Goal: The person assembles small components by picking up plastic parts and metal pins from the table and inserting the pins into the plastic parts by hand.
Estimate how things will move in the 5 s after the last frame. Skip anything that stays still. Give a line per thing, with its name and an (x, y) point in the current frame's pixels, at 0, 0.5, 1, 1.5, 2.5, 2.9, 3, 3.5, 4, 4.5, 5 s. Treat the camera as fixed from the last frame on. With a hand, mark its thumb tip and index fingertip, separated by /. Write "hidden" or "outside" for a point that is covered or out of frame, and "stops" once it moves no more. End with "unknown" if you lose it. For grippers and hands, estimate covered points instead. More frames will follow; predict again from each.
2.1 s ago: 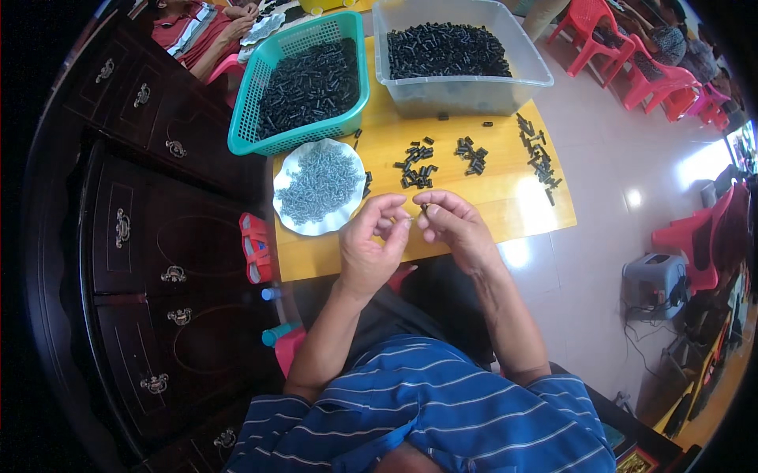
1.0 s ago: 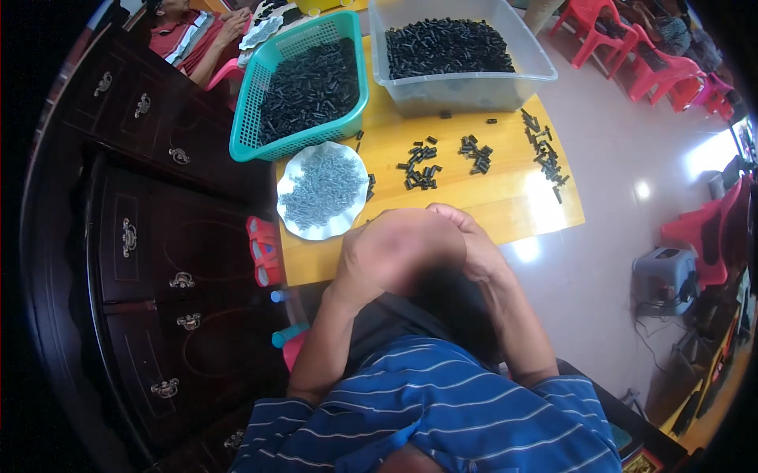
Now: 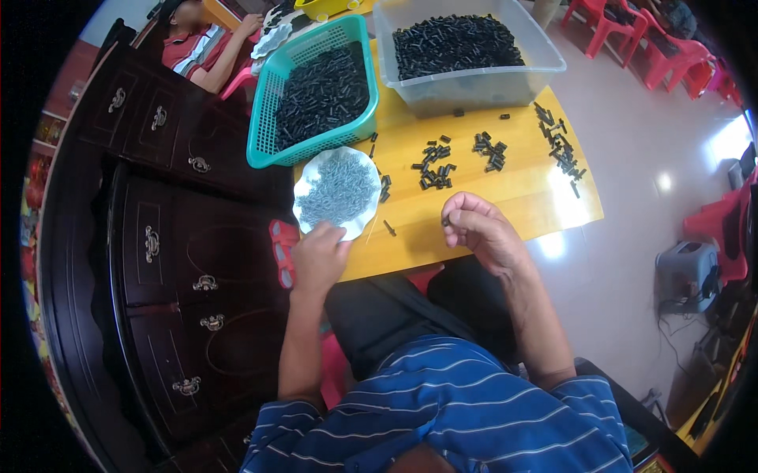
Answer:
small black plastic sleeve: (445, 221) (446, 220) (448, 219) (450, 217) (450, 218) (451, 215) (451, 215) (453, 213) (486, 184) (487, 182) hidden
left hand: (347, 239)/(342, 231) (334, 247)/(331, 237) (344, 251)/(340, 238) (395, 240)/(391, 233) (389, 200)/(389, 188) (390, 198)/(390, 181) (392, 200)/(394, 183) (392, 199)/(394, 184) (449, 198)/(460, 177) (437, 185)/(436, 171) (433, 185)/(433, 172)

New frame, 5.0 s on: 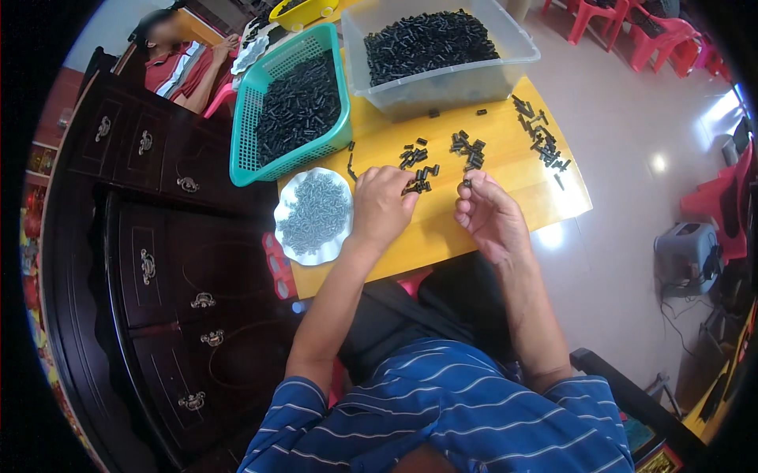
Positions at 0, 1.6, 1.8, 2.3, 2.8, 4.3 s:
left hand: (413, 189)/(412, 176) (419, 188)/(426, 182) (422, 191)/(426, 186) (424, 200)/(429, 177) (430, 209)/(434, 182) (343, 171)/(339, 151)

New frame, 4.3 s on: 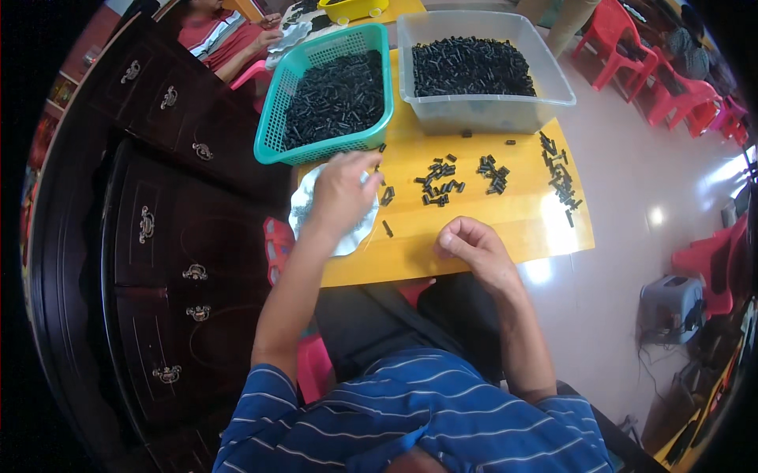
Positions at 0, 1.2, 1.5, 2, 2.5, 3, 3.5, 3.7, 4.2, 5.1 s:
small black plastic sleeve: hidden hidden hidden hidden hidden (446, 219) (432, 264) (429, 267) (434, 263) (459, 225)
left hand: (375, 171)/(376, 150) (436, 226)/(441, 216) (437, 229)/(442, 214) (433, 233)/(431, 230) (433, 224)/(436, 225) (423, 227)/(426, 223) (420, 212)/(420, 204) (426, 209)/(428, 200) (434, 206)/(431, 201) (397, 185)/(406, 183)
right hand: (445, 235)/(444, 241) (443, 215)/(437, 218) (447, 214)/(443, 217) (446, 226)/(439, 233) (448, 220)/(441, 228) (459, 211)/(450, 213) (440, 256)/(435, 255) (436, 258)/(433, 260) (440, 255)/(436, 256) (473, 216)/(464, 219)

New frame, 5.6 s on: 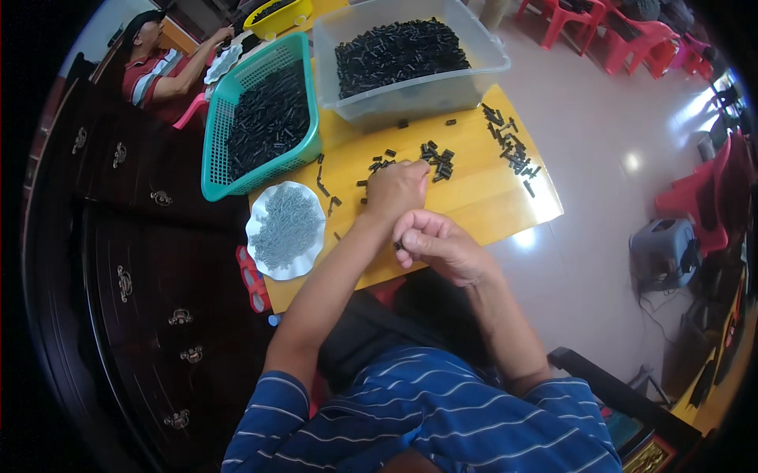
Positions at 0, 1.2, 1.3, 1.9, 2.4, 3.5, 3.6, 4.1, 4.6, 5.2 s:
small black plastic sleeve: (399, 245) (382, 240) (381, 240) (375, 251) (369, 260) (387, 247) (389, 245) (398, 210) (424, 195) (411, 202)
left hand: (424, 175)/(425, 166) (366, 209)/(366, 209) (355, 231)/(353, 231) (370, 249)/(371, 245) (359, 253)/(359, 250) (374, 251)/(371, 241) (366, 253)/(366, 237) (396, 243)/(406, 220) (442, 248)/(455, 231) (425, 242)/(426, 230)
right hand: (407, 232)/(398, 235) (399, 217)/(396, 222) (388, 226)/(386, 230) (383, 248)/(382, 254) (377, 251)/(373, 256) (393, 243)/(388, 240) (395, 242)/(388, 239) (410, 212)/(402, 206) (433, 194)/(425, 204) (423, 204)/(412, 200)

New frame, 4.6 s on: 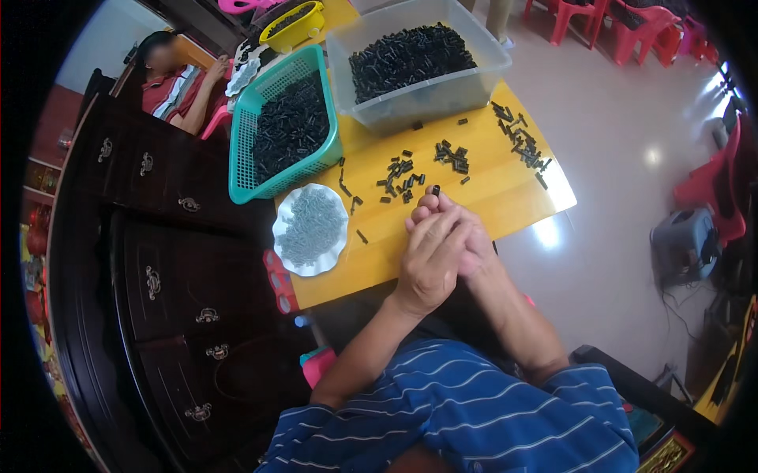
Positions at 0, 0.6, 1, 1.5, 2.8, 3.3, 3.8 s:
small black plastic sleeve: (436, 190) (424, 197) (410, 214) (402, 224) (406, 224) (408, 218) (408, 232)
left hand: (456, 239)/(466, 222) (439, 235)/(440, 223) (395, 230)/(394, 221) (386, 223)/(385, 213) (406, 228)/(404, 205) (407, 223)/(404, 205) (407, 238)/(406, 215)
right hand: (445, 189)/(437, 198) (435, 198)/(425, 195) (420, 209)/(413, 207) (411, 218)/(407, 217) (417, 211)/(407, 217) (419, 208)/(407, 214) (413, 225)/(408, 232)

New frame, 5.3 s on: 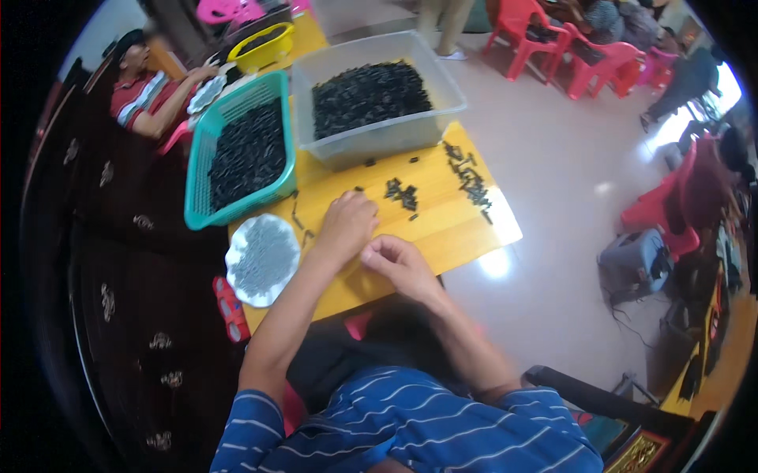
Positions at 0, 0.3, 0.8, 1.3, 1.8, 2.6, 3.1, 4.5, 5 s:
left hand: (372, 218)/(372, 208) (373, 222)/(374, 213) (382, 219)/(383, 209) (392, 207)/(392, 200) (384, 202)/(385, 199) (365, 209)/(362, 207) (353, 259)/(357, 255) (332, 257)/(331, 257) (324, 264)/(321, 264)
right hand: (362, 252)/(363, 255) (390, 223)/(382, 229) (403, 221)/(394, 225) (381, 235)/(375, 238) (380, 232)/(373, 234) (380, 230)/(376, 235) (360, 258)/(363, 270) (349, 252)/(343, 250) (338, 265)/(336, 261)

